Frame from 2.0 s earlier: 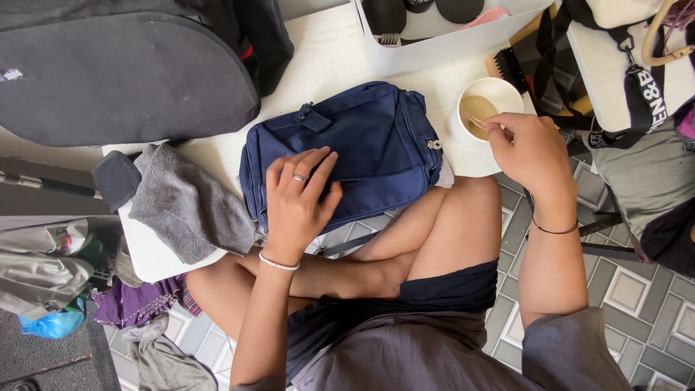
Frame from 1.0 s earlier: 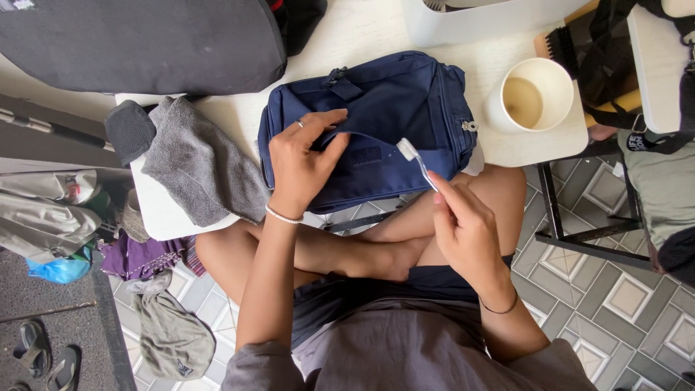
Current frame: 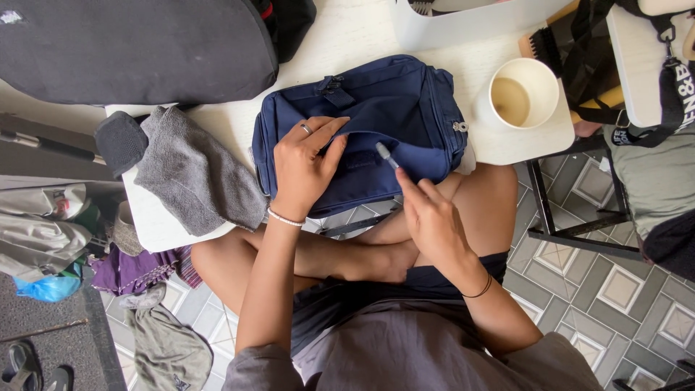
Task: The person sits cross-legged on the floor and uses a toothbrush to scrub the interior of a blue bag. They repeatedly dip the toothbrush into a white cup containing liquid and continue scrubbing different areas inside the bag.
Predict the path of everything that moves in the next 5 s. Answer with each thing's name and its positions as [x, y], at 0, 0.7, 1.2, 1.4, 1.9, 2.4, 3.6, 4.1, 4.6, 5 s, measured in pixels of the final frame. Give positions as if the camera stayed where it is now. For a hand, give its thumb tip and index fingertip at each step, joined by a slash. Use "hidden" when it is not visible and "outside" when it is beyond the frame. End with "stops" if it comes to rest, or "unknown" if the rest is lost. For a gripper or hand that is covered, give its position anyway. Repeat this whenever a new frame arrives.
toothbrush: [392, 163] [412, 166] [408, 181] [414, 179] [397, 194] [358, 201] [424, 185] [400, 162] [369, 160] [392, 150]
left hand: [345, 130]/[348, 122] [345, 130]/[348, 123] [345, 131]/[349, 123] [344, 130]/[348, 122] [346, 128]/[351, 120] [346, 129]/[351, 120] [345, 130]/[349, 121] [346, 129]/[349, 120] [343, 129]/[348, 118] [335, 142]/[333, 117]
right hand: [411, 194]/[397, 173] [430, 199]/[416, 177] [428, 216]/[411, 189] [432, 213]/[419, 188] [432, 216]/[406, 200] [399, 218]/[369, 206] [455, 219]/[431, 191] [419, 200]/[405, 167] [395, 192]/[376, 165] [412, 179]/[396, 155]

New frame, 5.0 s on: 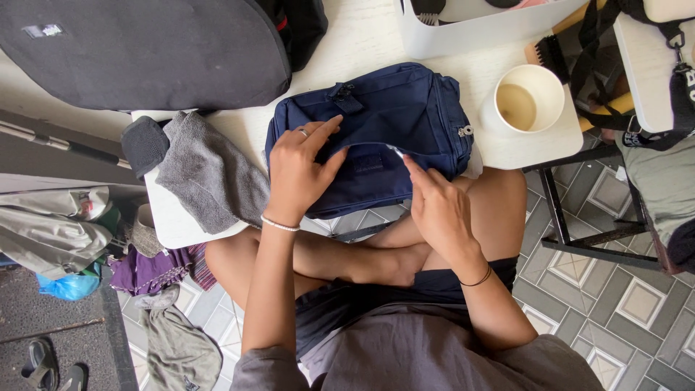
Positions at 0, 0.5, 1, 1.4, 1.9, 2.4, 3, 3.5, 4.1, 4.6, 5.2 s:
toothbrush: [400, 153] [380, 164] [352, 170] [336, 173] [355, 157] [330, 162] [345, 178] [386, 159] [388, 158] [417, 167] [414, 163]
left hand: [344, 144]/[342, 120] [333, 143]/[331, 132] [324, 146]/[322, 137] [323, 145]/[322, 137] [318, 153]/[316, 144] [311, 153]/[303, 140] [312, 154]/[303, 137] [312, 154]/[303, 138] [317, 150]/[309, 136] [389, 131]/[394, 127] [383, 131]/[386, 128]
right hand: [419, 181]/[404, 158] [400, 191]/[386, 167] [382, 192]/[360, 174] [357, 195]/[336, 179] [375, 182]/[355, 159] [352, 184]/[331, 165] [378, 195]/[353, 174] [403, 180]/[386, 161] [414, 186]/[395, 161] [436, 198]/[422, 171] [426, 206]/[418, 172]

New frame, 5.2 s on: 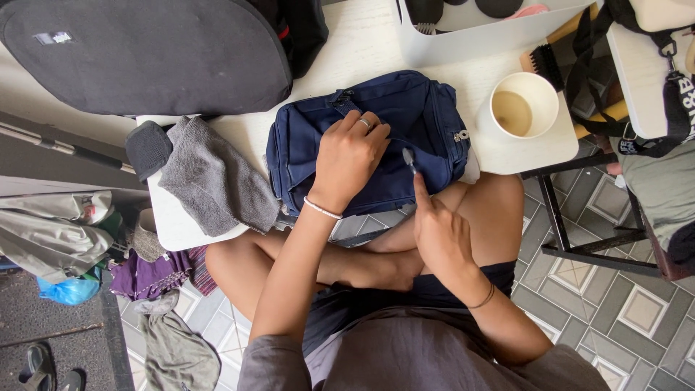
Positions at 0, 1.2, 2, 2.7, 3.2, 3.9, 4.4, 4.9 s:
toothbrush: [413, 167] [416, 165] [415, 189] [389, 172] [336, 184] [339, 163] [355, 195] [414, 192]
left hand: [382, 136]/[385, 133] [362, 140]/[358, 158] [360, 157]/[370, 145] [317, 180]/[327, 156] [309, 179]/[326, 152] [309, 177]/[325, 157] [313, 183]/[318, 178] [340, 183]/[336, 187]
right hand: [425, 210]/[417, 176] [431, 212]/[422, 174] [435, 228]/[423, 195] [412, 206]/[397, 181] [361, 213]/[341, 189] [352, 181]/[338, 162] [388, 216]/[365, 201] [438, 219]/[423, 196]

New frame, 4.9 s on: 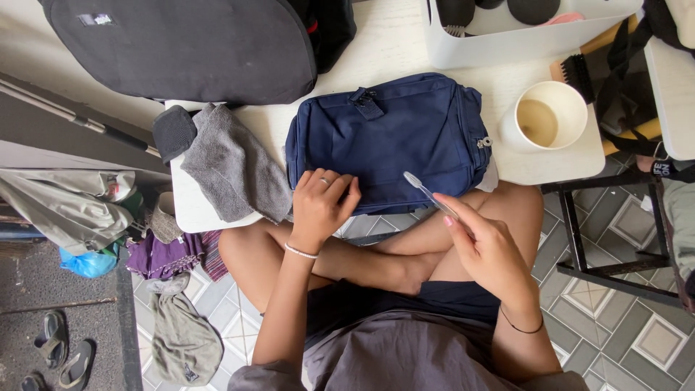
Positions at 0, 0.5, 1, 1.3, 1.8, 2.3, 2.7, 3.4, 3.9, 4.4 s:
toothbrush: [429, 194] [327, 126] [326, 148] [410, 178] [464, 187] [454, 195] [566, 122] [543, 140] [470, 164] [467, 170]
left hand: [356, 179]/[351, 183] [300, 152]/[294, 132] [289, 153]/[293, 132] [308, 151]/[304, 133] [416, 166]/[419, 158] [413, 144]/[413, 143] [418, 128]/[422, 128] [417, 119]/[427, 113] [420, 121]/[431, 115] [419, 131]/[428, 126]
right hand: [452, 224]/[438, 199] [344, 145]/[334, 129] [348, 164]/[334, 148] [430, 202]/[415, 181] [487, 220]/[472, 198] [476, 225]/[461, 203] [582, 140]/[570, 127] [570, 157]/[552, 143] [483, 195]/[476, 172] [485, 204]/[476, 179]

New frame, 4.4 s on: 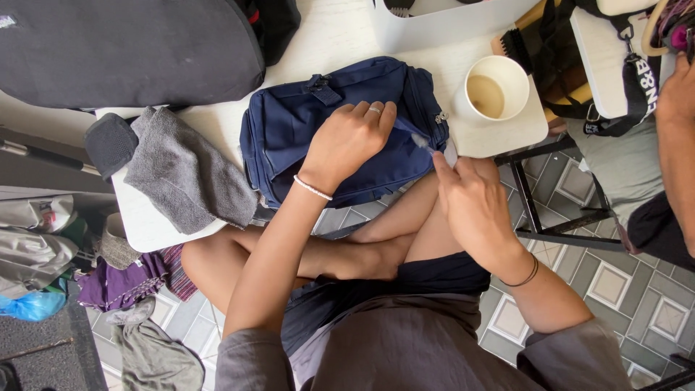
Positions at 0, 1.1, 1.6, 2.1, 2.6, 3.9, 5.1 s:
toothbrush: [428, 149] [418, 147] [416, 142] [394, 152] [422, 156] [427, 162] [486, 103]
right hand: [448, 180]/[437, 157] [435, 182]/[427, 156] [428, 177]/[422, 151] [414, 181]/[403, 161] [441, 190]/[431, 166] [449, 191]/[436, 172] [504, 105]/[489, 103]

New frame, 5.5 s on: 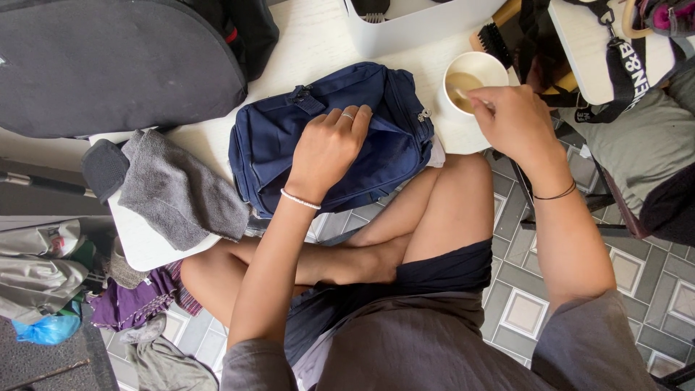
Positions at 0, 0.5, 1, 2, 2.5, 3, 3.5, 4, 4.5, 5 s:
toothbrush: [465, 97] [454, 153] [403, 137] [406, 132] [383, 135] [374, 140] [368, 157] [367, 166] [397, 175] [417, 178]
right hand: [478, 103]/[468, 100] [468, 173]/[461, 153] [411, 168]/[404, 145] [412, 168]/[408, 136] [401, 177]/[393, 143] [388, 175]/[377, 145] [394, 195]/[378, 162] [393, 197]/[377, 172] [422, 215]/[406, 186] [444, 218]/[426, 187]

